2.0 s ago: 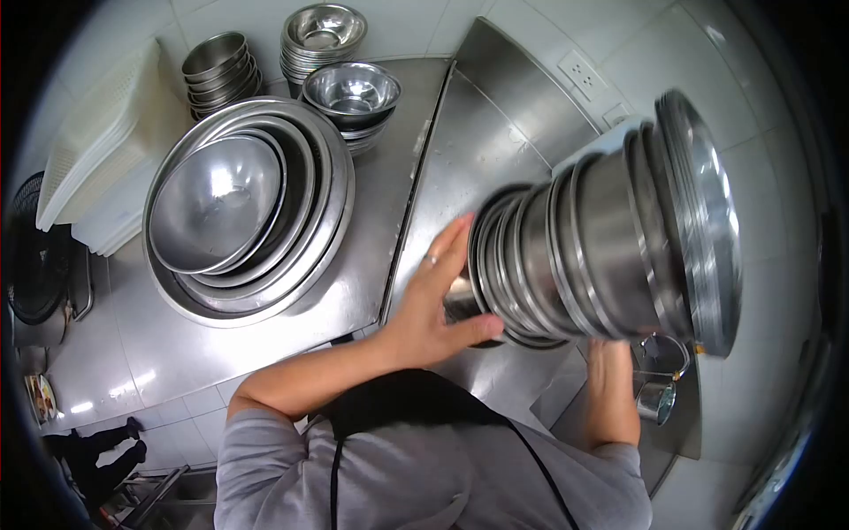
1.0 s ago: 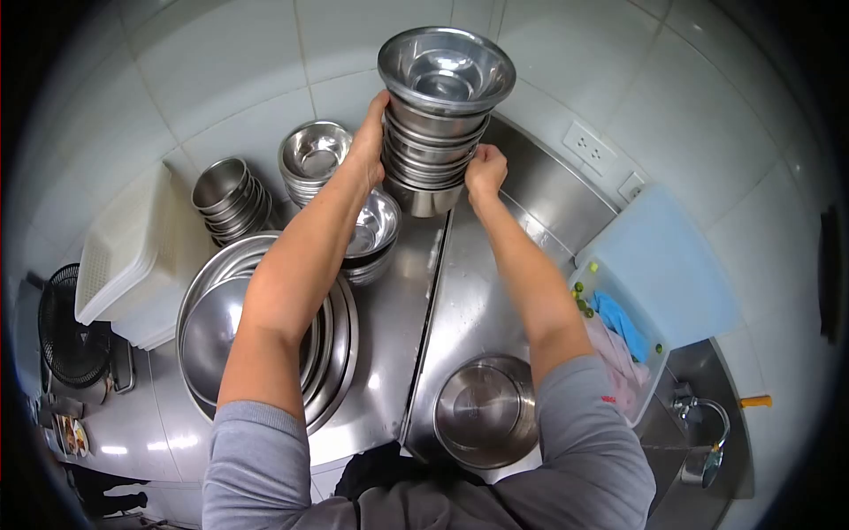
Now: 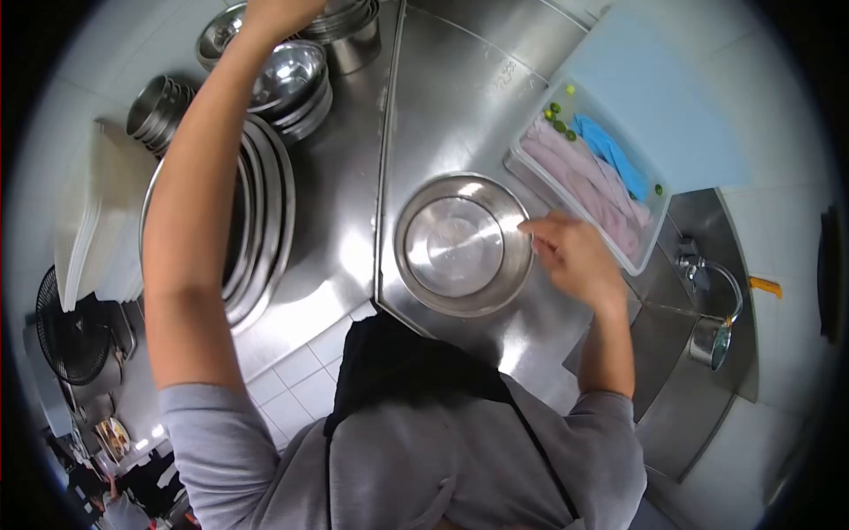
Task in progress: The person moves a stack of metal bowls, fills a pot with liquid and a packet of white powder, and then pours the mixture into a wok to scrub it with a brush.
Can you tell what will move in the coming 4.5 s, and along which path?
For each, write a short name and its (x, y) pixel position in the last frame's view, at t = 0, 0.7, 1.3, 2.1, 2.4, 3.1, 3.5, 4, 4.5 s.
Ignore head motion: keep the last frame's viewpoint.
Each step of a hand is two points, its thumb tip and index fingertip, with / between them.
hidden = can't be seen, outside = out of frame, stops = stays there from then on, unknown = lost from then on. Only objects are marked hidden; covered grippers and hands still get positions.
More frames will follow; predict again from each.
tall stack of metal bowls and pots: (345, 26) (327, 71) (327, 71) (327, 71) (327, 71) hidden hidden hidden hidden
stainless steel pot: (463, 245) (457, 295) (600, 288) outside outside outside outside outside outside
left hand: outside (400, 422)/(402, 396) (403, 483)/(407, 474) (479, 517)/(482, 515) outside outside outside outside outside
right hand: (538, 249)/(531, 224) (492, 355)/(514, 334) (635, 344)/(578, 325) outside outside outside outside outside outside

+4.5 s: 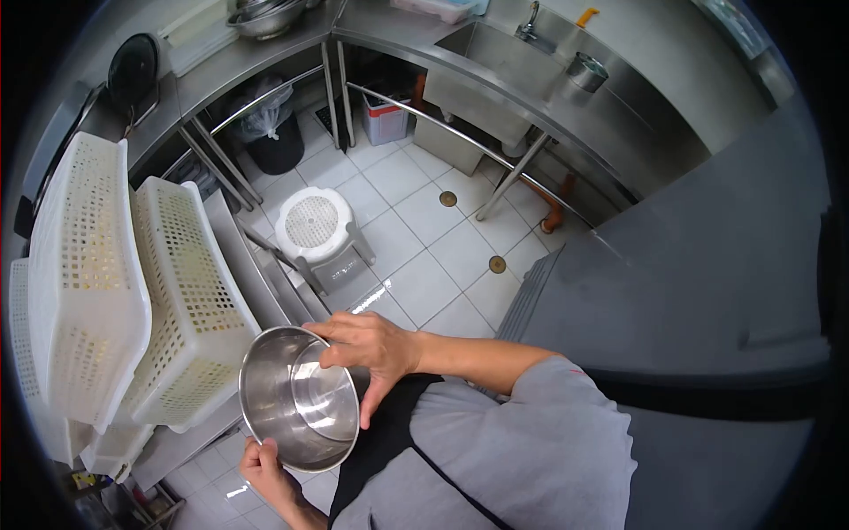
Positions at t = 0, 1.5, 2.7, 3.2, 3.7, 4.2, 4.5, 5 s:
stainless steel pot: (300, 397) outside outside hidden hidden hidden hidden hidden
left hand: (271, 439)/(275, 459) outside outside outside unknown
right hand: (368, 425)/(333, 360) outside outside/(132, 528) unknown

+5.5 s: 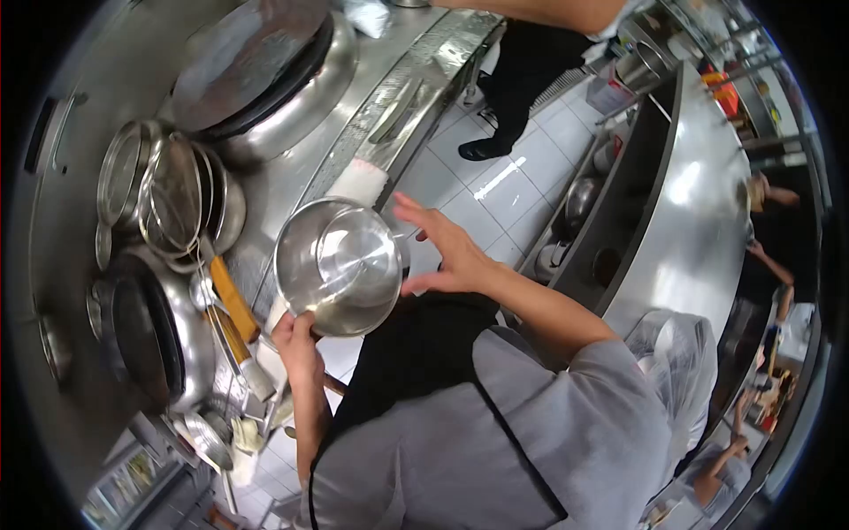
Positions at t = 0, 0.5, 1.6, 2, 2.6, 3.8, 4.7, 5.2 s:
stainless steel pot: (340, 266) (319, 240) (292, 229) hidden hidden (311, 276) (252, 512) (196, 466)
clear plastic bag of white powder: (367, 17) (367, 17) (367, 17) (367, 17) (367, 17) (362, 16) (340, 20) (151, 351)
left hand: (308, 312)/(312, 310) (290, 290)/(287, 289) (288, 219)/(270, 220) (297, 197)/(280, 199) (287, 210)/(274, 213) (298, 339)/(293, 328) (288, 527)/(288, 525) (212, 481)/(215, 481)
right hand: (406, 281)/(399, 225) (406, 201)/(412, 206) (435, 154)/(432, 155) (428, 121)/(425, 123) (426, 113)/(421, 117) outside outside (87, 246)/(80, 236)

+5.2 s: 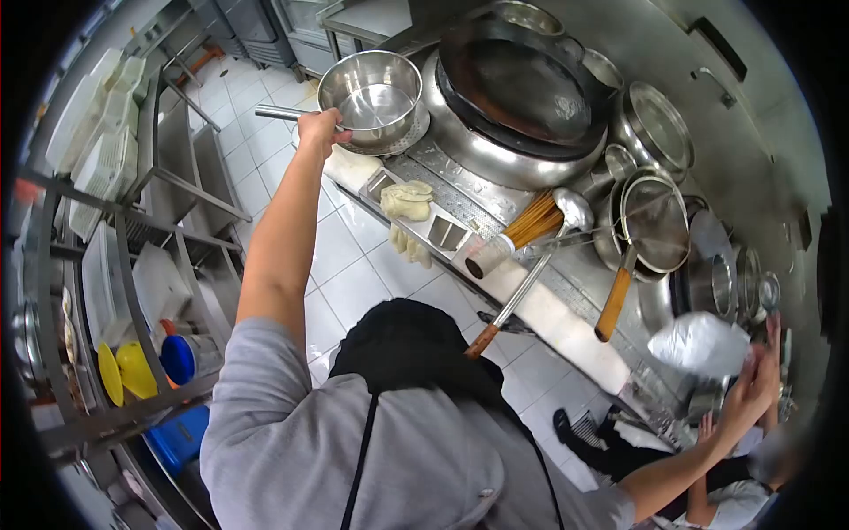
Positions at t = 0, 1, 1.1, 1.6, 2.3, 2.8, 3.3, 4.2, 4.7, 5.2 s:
clear plastic bag of white powder: (699, 346) (478, 197) (480, 196) (480, 196) (483, 193) (457, 119) (427, 99) (414, 98) (431, 114) (409, 126)
left hand: (338, 114)/(335, 117) (456, 182)/(471, 161) (458, 188)/(471, 169) (467, 166)/(463, 164) (493, 169)/(488, 164) (429, 73)/(425, 75) (381, 72)/(384, 79) (375, 83)/(378, 84) (395, 68)/(402, 64) (411, 94)/(423, 96)
right hand: (753, 359)/(758, 348) (495, 185)/(493, 178) (511, 194)/(513, 181) (517, 203)/(518, 203) (509, 213)/(526, 218) (441, 124)/(457, 118) (394, 99)/(431, 90) (395, 97)/(415, 89) (410, 117)/(438, 121) (415, 101)/(428, 105)

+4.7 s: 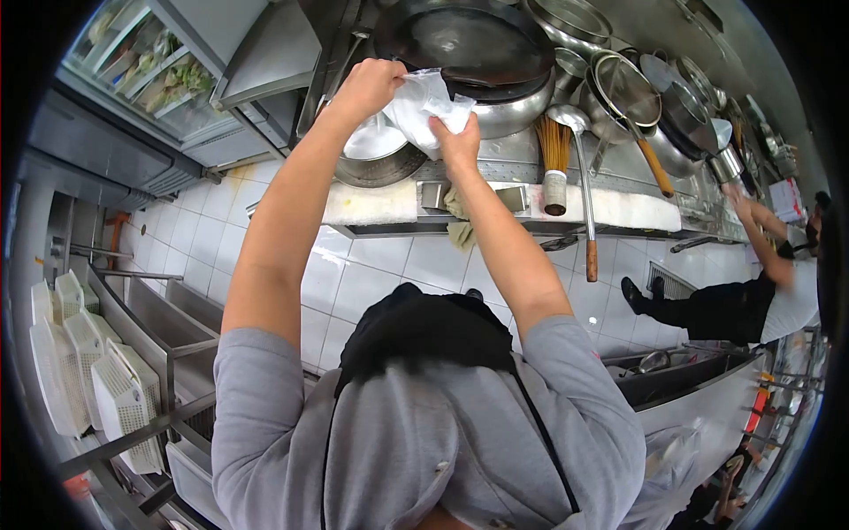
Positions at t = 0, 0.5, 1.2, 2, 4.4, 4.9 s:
stainless steel pot: (373, 146) (373, 146) (373, 146) (373, 146) hidden (183, 213)
clear plastic bag of white powder: (428, 110) (444, 133) (536, 157) (715, 185) hidden hidden
left hand: (400, 80)/(402, 74) (454, 95)/(465, 91) (445, 74)/(443, 64) (325, 57)/(312, 68) unknown
right hand: (429, 121)/(452, 110) (441, 101)/(450, 100) (560, 142)/(555, 149) (720, 184)/(715, 186) unknown

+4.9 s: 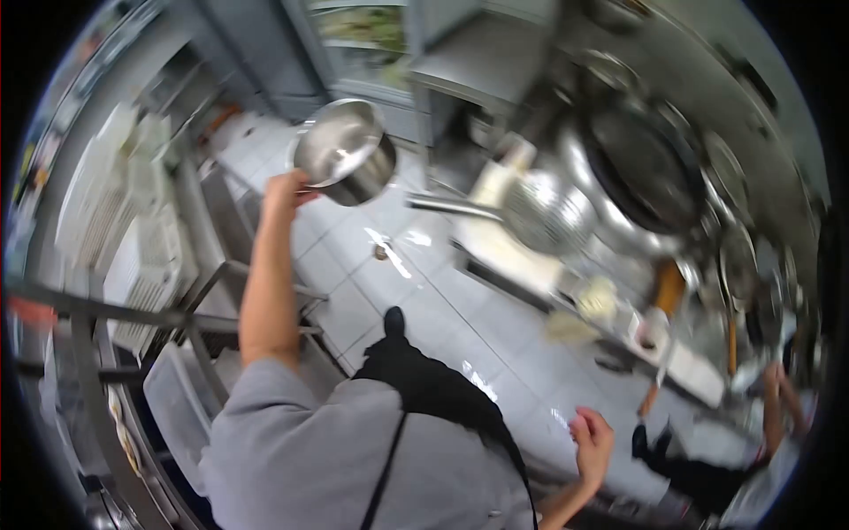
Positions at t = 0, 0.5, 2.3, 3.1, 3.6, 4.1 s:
stainless steel pot: (344, 151) (307, 186) (232, 116) (192, 125) (181, 145) (177, 160)
left hand: (313, 174)/(316, 177) (285, 201)/(286, 205) (222, 127)/(222, 127) (194, 129)/(194, 130) (182, 142)/(182, 142) (177, 154)/(177, 153)
right hand: (579, 426)/(581, 420) (452, 197)/(455, 194) (329, 111)/(332, 112) (221, 98)/(219, 101) (233, 99)/(235, 99) (192, 124)/(193, 125)

